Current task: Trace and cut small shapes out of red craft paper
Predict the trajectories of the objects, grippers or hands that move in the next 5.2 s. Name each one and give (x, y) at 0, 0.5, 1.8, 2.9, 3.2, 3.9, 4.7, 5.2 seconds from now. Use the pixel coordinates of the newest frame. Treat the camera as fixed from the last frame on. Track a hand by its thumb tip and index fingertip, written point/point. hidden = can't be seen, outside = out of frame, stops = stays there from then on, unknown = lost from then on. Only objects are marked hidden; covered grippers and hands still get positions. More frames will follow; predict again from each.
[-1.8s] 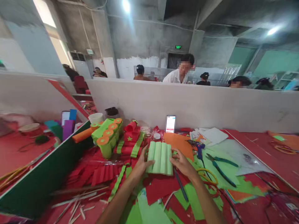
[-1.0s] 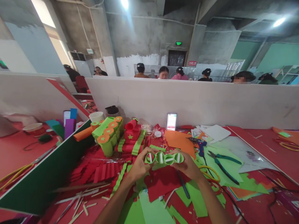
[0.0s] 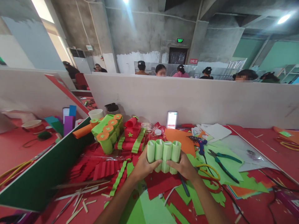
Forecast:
light green paper tube bundle: (164, 156) (162, 156) (162, 155) (162, 146) (162, 148) (162, 155) stops
left hand: (161, 160)/(156, 145) (159, 153)/(155, 143) (156, 154)/(153, 146) (155, 155)/(157, 151) (157, 160)/(158, 161) (154, 154)/(152, 146) stops
right hand: (167, 162)/(166, 153) (171, 154)/(169, 148) (172, 155)/(171, 145) (170, 154)/(171, 142) (171, 154)/(171, 143) (171, 156)/(171, 144) (166, 121)/(177, 118) (167, 121)/(177, 117)

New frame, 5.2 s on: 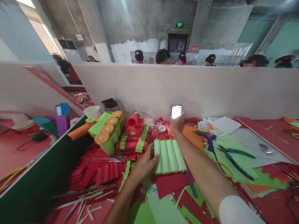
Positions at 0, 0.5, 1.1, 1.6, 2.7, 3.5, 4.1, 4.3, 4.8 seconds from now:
light green paper tube bundle: (169, 156) (170, 157) (178, 146) hidden (163, 179) (184, 157) (196, 146) (197, 145) (194, 147)
slim dark blue craft knife: (192, 184) (192, 184) (192, 184) (192, 184) (194, 158) hidden hidden hidden hidden
left hand: (159, 154)/(156, 144) (161, 156)/(157, 144) (158, 148)/(158, 143) (164, 157)/(164, 157) (162, 160)/(160, 152) (160, 153)/(160, 148) (158, 185)/(161, 174) (157, 182)/(157, 177) (157, 166)/(158, 165)
right hand: (172, 116)/(182, 111) (179, 144)/(179, 134) (190, 150)/(187, 141) unknown

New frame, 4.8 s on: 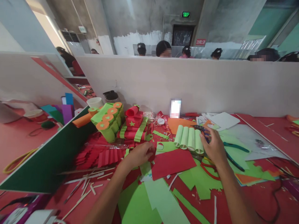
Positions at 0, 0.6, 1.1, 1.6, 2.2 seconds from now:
red craft paper sheet: (173, 164) (174, 164) (158, 135) (151, 131) (147, 130)
scissors with red and yellow handles: (206, 166) (202, 161) (200, 159) (203, 161) (201, 153)
left hand: (153, 154)/(154, 153) (164, 161)/(161, 162) (158, 144)/(155, 139) (156, 140)/(154, 137) (158, 138)/(151, 143)
right hand: (202, 135)/(203, 127) (209, 167)/(196, 156) (218, 171)/(202, 161) (218, 171)/(204, 158) (209, 165)/(199, 146)

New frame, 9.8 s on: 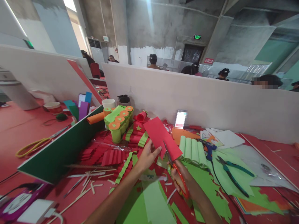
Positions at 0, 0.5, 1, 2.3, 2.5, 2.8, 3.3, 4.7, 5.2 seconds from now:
red craft paper sheet: (163, 138) (163, 140) (163, 140) (164, 138) (169, 132) (177, 123) (170, 122) stops
scissors with red and yellow handles: (173, 165) (174, 167) (174, 166) (175, 164) (177, 161) (176, 150) (171, 143) (169, 144) (168, 144)
left hand: (164, 147)/(162, 139) (165, 150)/(164, 139) (165, 151)/(163, 138) (164, 148)/(162, 140) (165, 142)/(162, 136) (168, 129)/(167, 125) (166, 128)/(166, 125) (164, 127)/(164, 125) (163, 127)/(163, 124)
right hand: (172, 167)/(167, 165) (174, 171)/(168, 166) (172, 170)/(169, 167) (177, 171)/(175, 153) (178, 168)/(173, 151) (181, 158)/(172, 143) (175, 150)/(167, 144) (167, 146)/(164, 145) (170, 147)/(165, 143)

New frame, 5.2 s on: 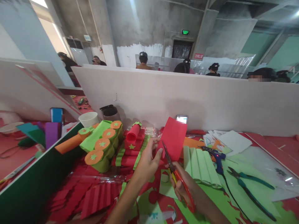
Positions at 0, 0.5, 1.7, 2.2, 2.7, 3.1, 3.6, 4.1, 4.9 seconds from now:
red craft paper sheet: (172, 139) (174, 141) (176, 143) (171, 149) (172, 149) (173, 150) (171, 149) (178, 146) (177, 151)
scissors with red and yellow handles: (173, 170) (174, 171) (173, 169) (173, 167) (174, 170) (173, 169) (175, 166) (178, 166) (176, 168)
left hand: (164, 148)/(163, 142) (164, 149)/(163, 143) (165, 149)/(163, 140) (165, 149)/(162, 141) (165, 151)/(163, 143) (165, 151)/(163, 144) (167, 150)/(162, 143) (174, 152)/(167, 148) (168, 150)/(169, 158)
right hand: (178, 180)/(168, 165) (175, 179)/(166, 171) (175, 177)/(167, 169) (172, 177)/(168, 170) (174, 180)/(168, 173) (172, 177)/(169, 174) (174, 173)/(169, 168) (176, 173)/(171, 164) (176, 176)/(169, 169)

